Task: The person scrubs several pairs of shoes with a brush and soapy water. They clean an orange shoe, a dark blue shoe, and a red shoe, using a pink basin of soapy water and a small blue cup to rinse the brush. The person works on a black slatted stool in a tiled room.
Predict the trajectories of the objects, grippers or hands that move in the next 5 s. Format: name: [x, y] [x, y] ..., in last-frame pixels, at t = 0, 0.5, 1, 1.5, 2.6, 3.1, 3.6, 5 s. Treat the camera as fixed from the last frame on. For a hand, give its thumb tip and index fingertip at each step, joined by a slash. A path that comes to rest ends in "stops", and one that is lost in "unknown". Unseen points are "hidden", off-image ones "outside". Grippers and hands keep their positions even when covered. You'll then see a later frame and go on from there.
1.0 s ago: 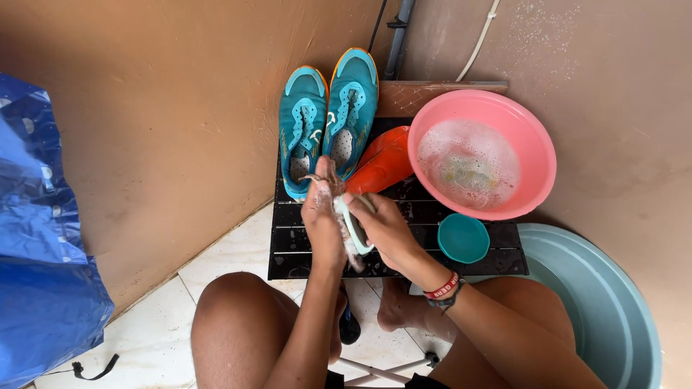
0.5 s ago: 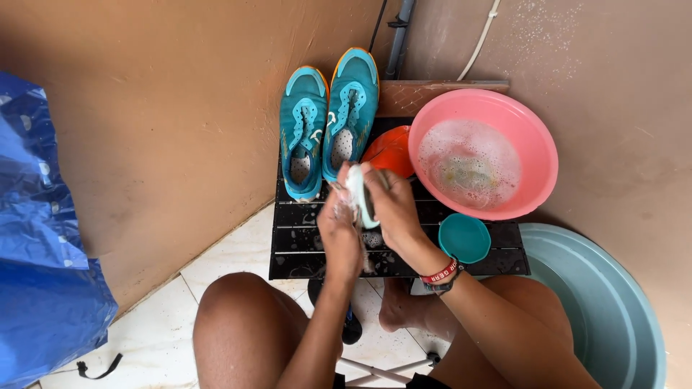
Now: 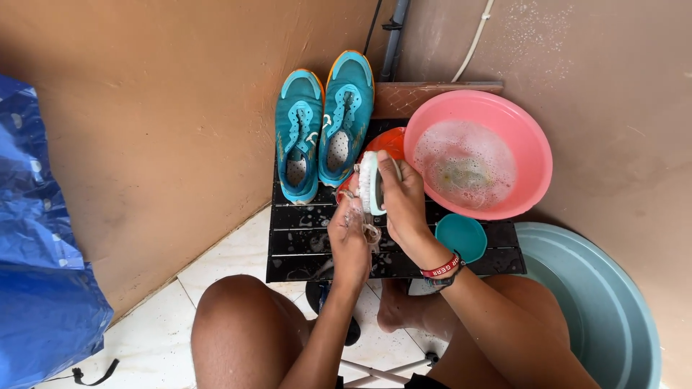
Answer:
pale green scrub brush: [372, 183] [362, 208] [354, 217] [361, 208] [358, 199] [364, 207] [359, 209] [405, 158]
bunch of soapy shoelaces: [361, 219] [324, 212] [323, 211] [340, 201] [335, 207] [311, 212] [345, 209] [353, 218]
left hand: [359, 202]/[359, 174] [290, 174]/[311, 196] [297, 178]/[306, 158] [340, 199]/[346, 175] [340, 199]/[341, 170] [290, 196]/[306, 174] [333, 205]/[350, 174] [350, 210]/[354, 193]
right hand: [377, 152]/[375, 173] [361, 180]/[371, 200] [341, 169]/[348, 198] [354, 181]/[356, 196] [349, 176]/[352, 193] [363, 179]/[370, 197] [357, 167]/[355, 191] [405, 133]/[406, 153]

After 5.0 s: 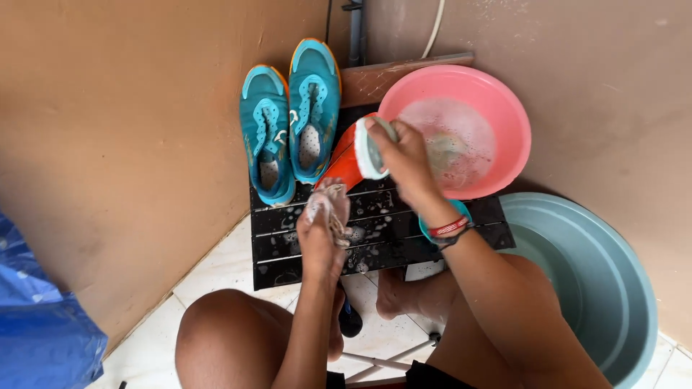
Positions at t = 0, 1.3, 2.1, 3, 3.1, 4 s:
pale green scrub brush: [372, 148] [434, 175] stops
bunch of soapy shoelaces: [330, 215] [313, 230] [294, 220] [286, 218] [288, 221] [323, 221]
stacked pair of orange insoles: [346, 158] [338, 156] [312, 216] [315, 208] [325, 213] [361, 211]
left hand: [326, 207]/[328, 189] [273, 229]/[293, 211] [303, 206]/[297, 193] [297, 197]/[287, 185] [302, 197]/[291, 184] [299, 207]/[318, 189]
right hand: [370, 121]/[374, 141] [323, 181]/[313, 182] [316, 200]/[310, 184] [362, 213]/[363, 164] [336, 215]/[338, 171] [429, 160]/[433, 143]

